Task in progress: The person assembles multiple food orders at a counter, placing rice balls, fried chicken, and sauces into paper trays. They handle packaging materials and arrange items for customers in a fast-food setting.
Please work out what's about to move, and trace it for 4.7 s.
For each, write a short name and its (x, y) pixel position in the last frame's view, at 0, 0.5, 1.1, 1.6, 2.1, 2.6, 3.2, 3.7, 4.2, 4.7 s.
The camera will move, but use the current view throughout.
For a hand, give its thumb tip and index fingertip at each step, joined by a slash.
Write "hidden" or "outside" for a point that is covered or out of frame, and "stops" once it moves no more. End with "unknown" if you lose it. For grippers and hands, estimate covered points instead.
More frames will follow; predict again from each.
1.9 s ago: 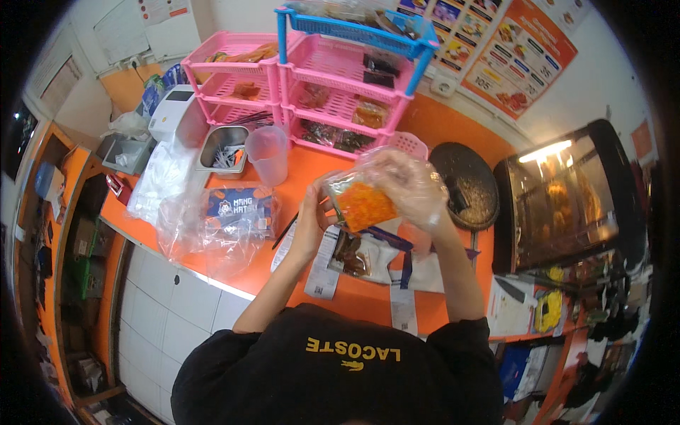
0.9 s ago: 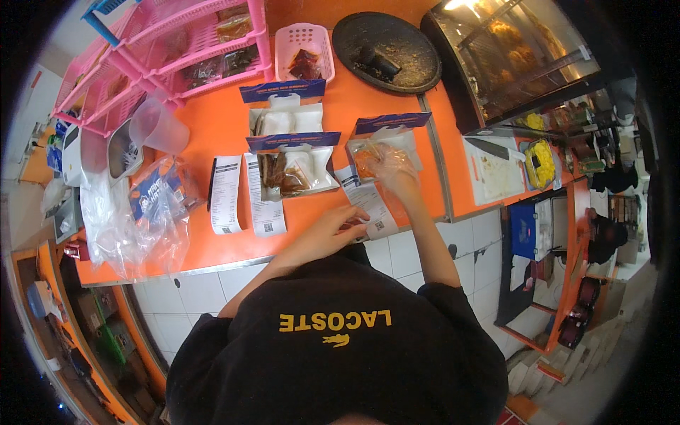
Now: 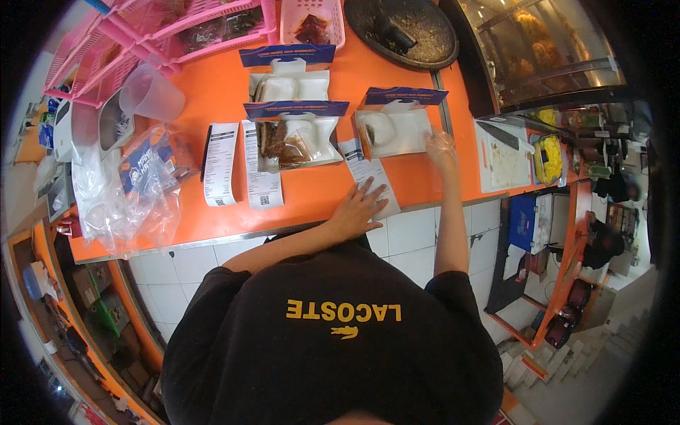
left hand: (379, 222)/(386, 201) (358, 243)/(364, 231) (334, 181)/(332, 149) (607, 164)/(608, 151) unknown
right hand: (424, 134)/(427, 129) (430, 135)/(431, 128) (468, 251)/(466, 248) (535, 194)/(535, 186) (579, 195)/(576, 186) unknown

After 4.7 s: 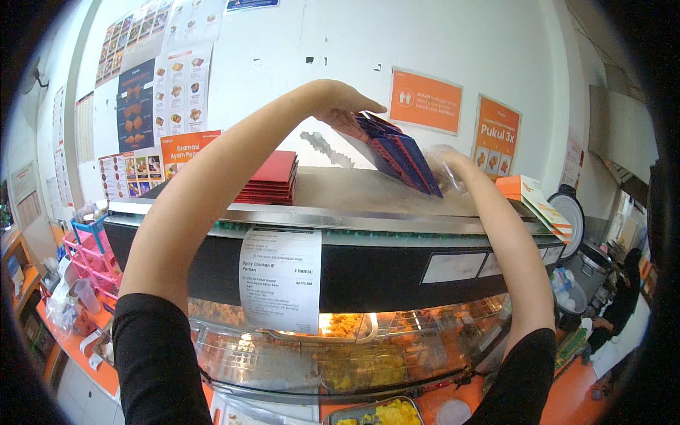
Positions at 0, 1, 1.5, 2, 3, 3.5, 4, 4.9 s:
stack of flat blue cartons: (399, 154) (439, 131) (403, 136) (429, 187) (407, 215) stops
blue and pink paper food box: hidden (342, 152) (329, 128) (105, 175) outside outside outside (196, 421)
left hand: (379, 115)/(357, 125) (404, 76)/(401, 77) (328, 22)/(335, 13) (35, 185)/(44, 167) outside/(157, 407) outside/(183, 422) outside/(185, 419) (155, 399)/(161, 397)
right hand: (417, 172)/(419, 173) (465, 114)/(456, 112) (444, 120)/(441, 101) (447, 173)/(457, 172) outside outside outside (231, 418)/(227, 412)

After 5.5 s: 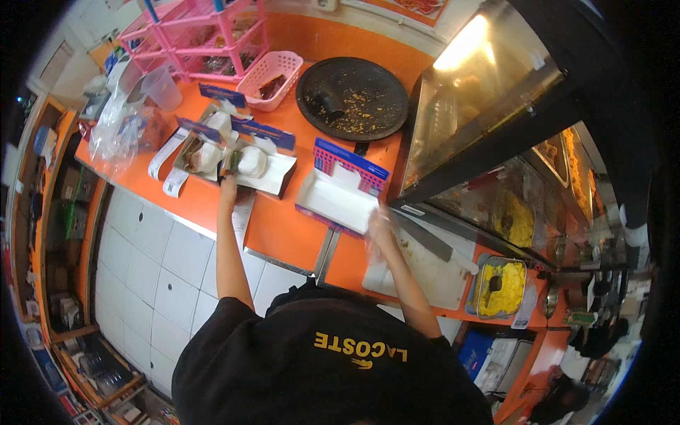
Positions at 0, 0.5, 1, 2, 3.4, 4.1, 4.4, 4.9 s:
blue and pink paper food box: (341, 191) (356, 154) stops
blue and pink paper food box: hidden hidden hidden hidden (493, 288) (477, 271) (454, 289) (400, 264)
left hand: (227, 172)/(234, 176) (240, 183)/(246, 205) (380, 184)/(378, 196) (397, 233)/(394, 236) (470, 277)/(472, 269) (451, 300)/(457, 288) (421, 316)/(438, 287) (372, 267)/(361, 242)
right hand: (371, 210)/(376, 202) (395, 239)/(387, 229) unknown

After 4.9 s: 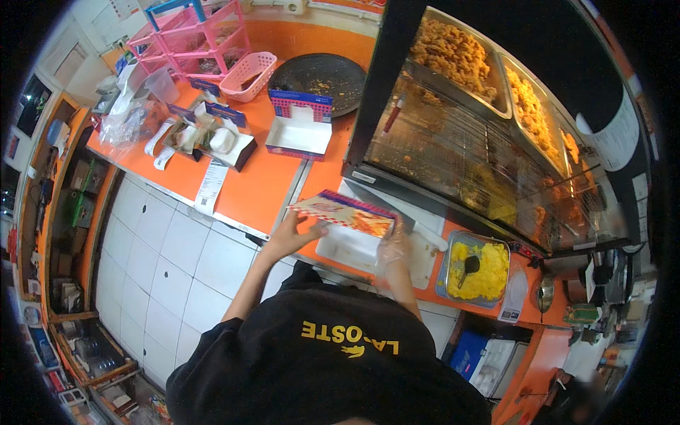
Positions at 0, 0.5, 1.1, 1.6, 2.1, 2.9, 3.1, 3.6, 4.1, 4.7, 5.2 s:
blue and pink paper food box: (348, 226) (301, 223) (284, 158) stops
blue and pink paper food box: hidden hidden hidden hidden hidden (444, 254) (444, 236) (407, 204) (336, 203) (262, 219) (263, 200)
left hand: (318, 225)/(308, 202) (262, 206)/(276, 191) (244, 160)/(239, 160) (242, 157)/(235, 150) (351, 170)/(357, 156) (434, 239)/(454, 218) (429, 222)/(444, 183) (363, 185)/(354, 148) (284, 189)/(290, 166) (229, 214)/(236, 203) (238, 198)/(231, 187)
right hand: (384, 231)/(395, 216) (343, 220)/(338, 207) (568, 209)/(566, 195) unknown

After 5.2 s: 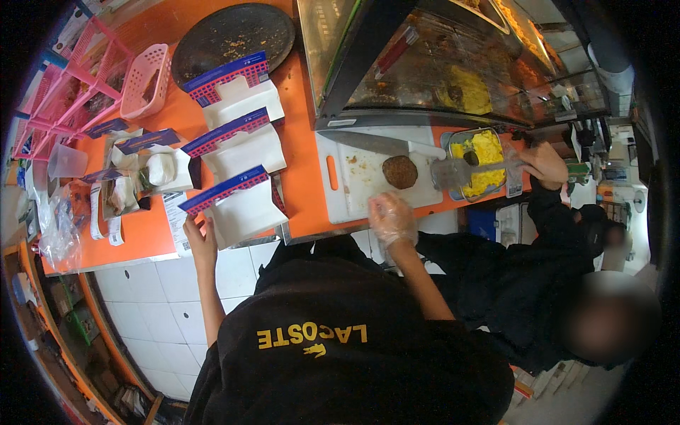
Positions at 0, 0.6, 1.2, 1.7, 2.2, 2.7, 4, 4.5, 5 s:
white-handled kitchen knife: (382, 146) (382, 146) (382, 146) (382, 146) (382, 146) (371, 144) (381, 170) (386, 173) (385, 181)
round brown meat patty: (399, 171) (397, 170) (356, 188) stops
left hand: (209, 218)/(194, 212) (210, 241)/(187, 227) (257, 258)/(247, 243) (316, 237)/(300, 222) (368, 237)/(347, 228) (376, 227)/(357, 216) (394, 133)/(392, 130) (398, 139)/(394, 136) (392, 146)/(390, 140)
right hand: (371, 206)/(375, 194) (397, 184)/(401, 154) (359, 202)/(359, 163) (390, 193)/(398, 154) (387, 189)/(376, 158) (411, 149)/(402, 137) (416, 190)/(413, 186) (404, 190)/(401, 182) (415, 198)/(407, 187)

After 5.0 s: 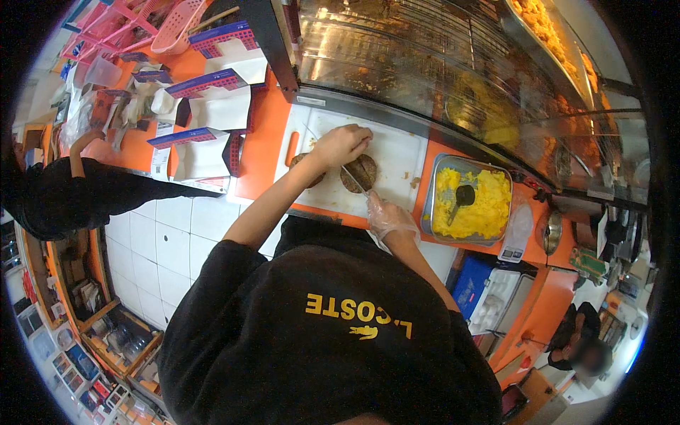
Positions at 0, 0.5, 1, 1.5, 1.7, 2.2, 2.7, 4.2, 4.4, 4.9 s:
blue and pink paper food box: (200, 154) (200, 154) (200, 154) (200, 154) (200, 154) (200, 154) (200, 154) (198, 152) (211, 154) (239, 152)
white-handled kitchen knife: (353, 178) (350, 173) (351, 131) (355, 137) stops
round brown meat patty: (305, 170) (305, 170) (305, 170) (305, 170) (305, 170) (305, 170) (305, 170) (319, 172) (331, 172) (335, 172)
round brown meat patty: (359, 173) (359, 173) (359, 173) (361, 176) (363, 176) (359, 183) (147, 101) (177, 100) stops
left hand: (367, 143)/(369, 137) (364, 135)/(370, 128) (271, 177)/(274, 170) (284, 173)/(288, 168) (282, 160)/(287, 155) (224, 153)/(229, 145) (145, 176)/(145, 170) (170, 162)/(167, 153) (190, 166)/(176, 154) (207, 166)/(195, 153)
right hand: (376, 209)/(374, 195) (374, 205)/(374, 195) (383, 145)/(386, 141) (351, 191)/(365, 152) (356, 190)/(367, 153) (361, 177)/(368, 156) (154, 117)/(151, 90) (322, 189)/(324, 159) (332, 187)/(336, 159) (332, 187)/(342, 157)

